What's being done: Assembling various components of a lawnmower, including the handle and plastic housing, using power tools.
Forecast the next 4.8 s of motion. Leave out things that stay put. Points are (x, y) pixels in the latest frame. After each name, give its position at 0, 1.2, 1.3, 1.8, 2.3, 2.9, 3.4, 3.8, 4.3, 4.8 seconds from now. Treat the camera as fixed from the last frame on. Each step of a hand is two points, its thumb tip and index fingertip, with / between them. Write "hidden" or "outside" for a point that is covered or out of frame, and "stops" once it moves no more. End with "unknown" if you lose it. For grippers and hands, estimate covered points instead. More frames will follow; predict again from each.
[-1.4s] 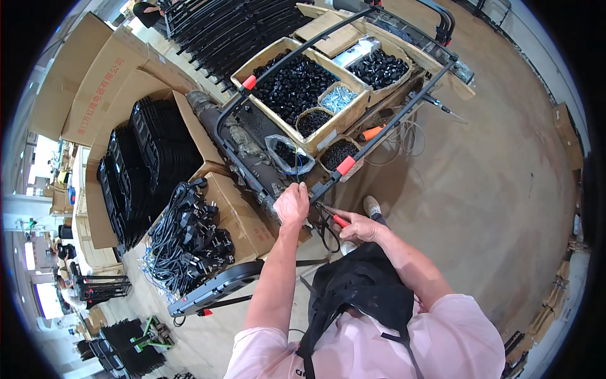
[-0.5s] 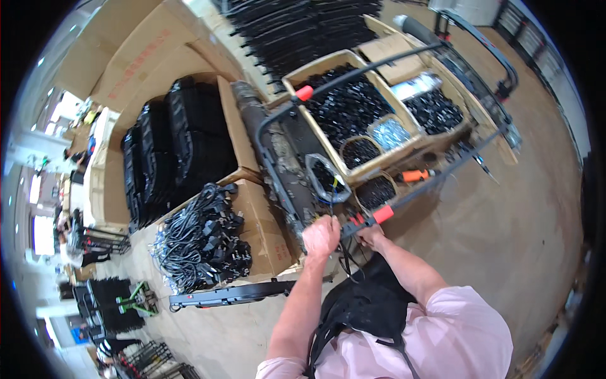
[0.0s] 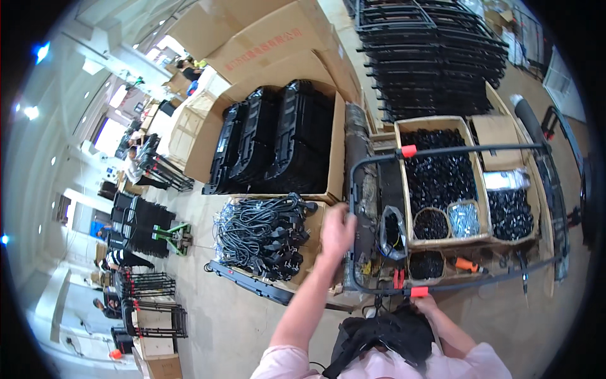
black vented plastic housing cover: (292, 128) (313, 161) (348, 195) (372, 225) (368, 223) stops
orange pneumatic screwdriver: (466, 264) (466, 264) (466, 264) (466, 264) (466, 264) (466, 264) (467, 265) (474, 254) (478, 274) (476, 298)
left hand: (348, 216)/(344, 210) (312, 225)/(303, 214) (342, 256)/(335, 244) (362, 276)/(351, 261) (356, 277)/(349, 262) (416, 313)/(417, 311) (434, 269)/(432, 257) (434, 273)/(431, 266) (429, 270)/(427, 266) (426, 260)/(427, 257)
right hand: (411, 300)/(411, 300) (404, 227)/(404, 216) (385, 222)/(386, 215) (384, 236)/(386, 238) (379, 239)/(381, 238) (465, 301)/(460, 308) (456, 260)/(451, 263) (468, 250)/(468, 254) (474, 273)/(470, 269) (473, 299)/(468, 293)

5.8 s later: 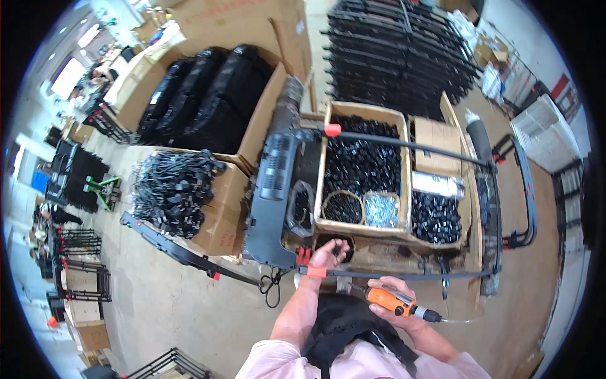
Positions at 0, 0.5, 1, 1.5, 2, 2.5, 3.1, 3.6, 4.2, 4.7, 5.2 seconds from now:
orange pneumatic screwdriver: (392, 302) (387, 265) (383, 254) (373, 229) (323, 196) (298, 192) (272, 176) (262, 180) (268, 182) (326, 244) (340, 288)
handful of small black screws: (338, 250) (333, 273) (327, 298) (320, 280) (291, 225) (280, 212) (284, 222) (287, 221) (286, 221) (296, 254) (312, 299)
left hand: (332, 240)/(338, 243) (329, 254)/(336, 255) (331, 285)/(337, 284) (321, 267)/(329, 261) (285, 206)/(296, 212) (272, 194)/(281, 195) (276, 208)/(288, 208) (282, 206)/(289, 210) (279, 207)/(288, 206) (289, 237)/(298, 238) (303, 282)/(316, 285)
right hand: (370, 306)/(378, 283) (368, 273)/(372, 249) (364, 263)/(367, 239) (352, 238)/(359, 210) (303, 208)/(311, 175) (283, 203)/(287, 178) (258, 189)/(261, 168) (253, 193)/(249, 178) (257, 196)/(255, 175) (310, 255)/(315, 228) (324, 294)/(328, 271)

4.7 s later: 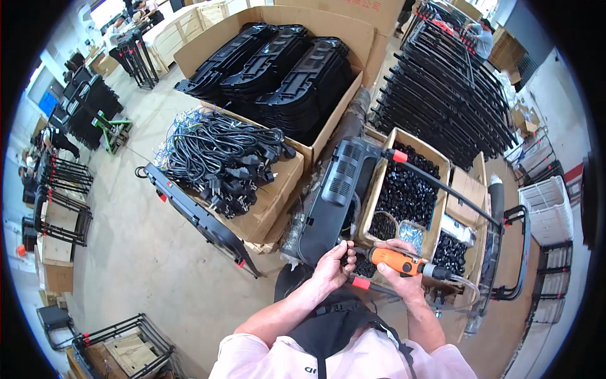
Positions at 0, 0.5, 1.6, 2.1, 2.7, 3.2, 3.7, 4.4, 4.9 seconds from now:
orange pneumatic screwdriver: (397, 261) (391, 300) (376, 284) (364, 277) (360, 276) (365, 287) (352, 274) (337, 266) (351, 262)
handful of small black screws: (345, 260) (346, 305) hidden (313, 276) (319, 292) (323, 288) (324, 288) (320, 292) (312, 276)
left hand: (342, 242)/(351, 245) (342, 288)/(354, 292) (338, 258)/(341, 254) (311, 256)/(319, 266) (320, 278)/(328, 275) (319, 269)/(330, 271) (322, 273)/(331, 275) (320, 278)/(329, 281) (308, 256)/(317, 260)
right hand: (379, 267)/(389, 244) (374, 303)/(383, 283) (357, 289)/(363, 269) (348, 286)/(349, 269) (347, 286)/(347, 269) (348, 294)/(353, 272) (334, 280)/(337, 259) (321, 274)/(320, 259) (333, 271)/(337, 246)

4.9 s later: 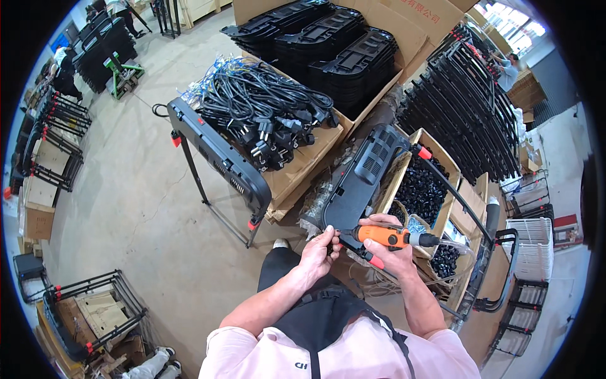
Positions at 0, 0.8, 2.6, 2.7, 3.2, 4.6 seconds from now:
orange pneumatic screwdriver: (384, 236) (378, 215) (422, 192) (431, 191) (452, 175) (432, 136)
handful of small black screws: (330, 249) (337, 230) (362, 202) (369, 200) (396, 200) (396, 179)
left hand: (331, 228)/(338, 233) (334, 211)/(345, 215) (360, 178)/(369, 189) (370, 177)/(377, 188) (392, 185)/(401, 192) (397, 164)/(402, 169)
right hand: (367, 243)/(373, 219) (361, 220)/(369, 197) (407, 194)/(413, 176) (418, 193)/(422, 176) (442, 173)/(446, 162) (423, 140)/(423, 131)

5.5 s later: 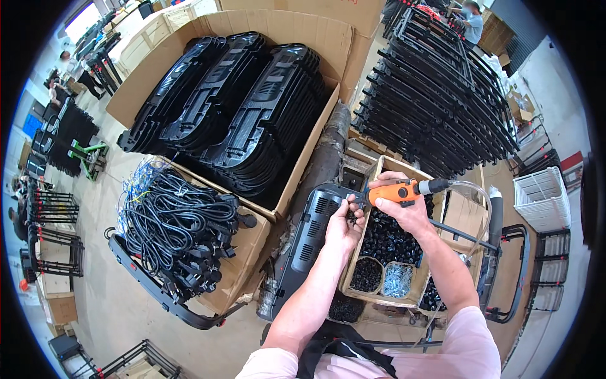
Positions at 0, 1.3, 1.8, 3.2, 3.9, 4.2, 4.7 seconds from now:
orange pneumatic screwdriver: (395, 193) (364, 172) (361, 175) (325, 192) (361, 226) (430, 318) (458, 313)
handful of small black screws: (351, 217) (349, 239) (343, 229) (348, 274) (319, 293) (342, 309) hidden
left hand: (344, 198)/(352, 197) (345, 222)/(352, 225) (334, 208)/(343, 212) (344, 259)/(353, 258) (320, 280)/(329, 278) (350, 301)/(355, 303) (357, 308)/(352, 307)
right hand: (378, 202)/(381, 178) (351, 186)/(351, 171) (350, 187)/(350, 165) (315, 203)/(314, 188) (341, 230)/(351, 202) (413, 312)/(431, 290) (444, 311)/(455, 293)

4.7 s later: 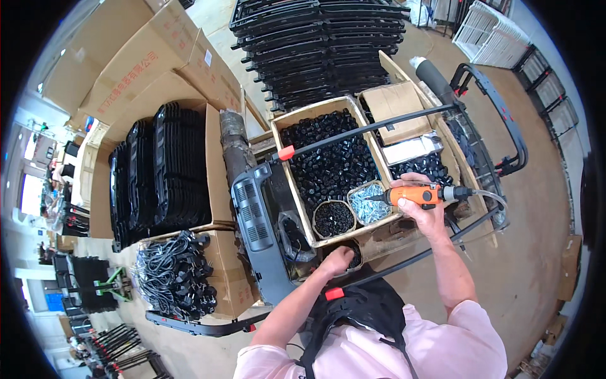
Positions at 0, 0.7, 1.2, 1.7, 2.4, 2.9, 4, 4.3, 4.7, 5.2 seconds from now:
orange pneumatic screwdriver: (415, 195) (425, 184) (359, 166) stops
small black plastic clips: hidden (322, 173) (320, 226) (320, 249) (305, 253) (292, 258) (292, 266) (292, 275) (279, 273) (264, 290)
small silver screws: hidden hidden hidden hidden (366, 191) (321, 237) (291, 265) (289, 251) hidden hidden
left hand: (354, 252)/(353, 254) (330, 178)/(324, 173) (313, 218)/(324, 216) (314, 242)/(324, 240) (298, 250)/(305, 243) (287, 260)/(291, 252) (290, 268)/(298, 264) (285, 271)/(291, 267) (276, 274)/(284, 272) (255, 291)/(264, 286)
right hand: (402, 203)/(406, 178) (409, 196)/(410, 178) (351, 173)/(355, 169) (370, 199)/(367, 195) (365, 199)/(365, 196) (324, 237)/(323, 237) (294, 264)/(288, 262) (288, 259)/(286, 258) (282, 278)/(273, 270) (268, 276)/(260, 268)

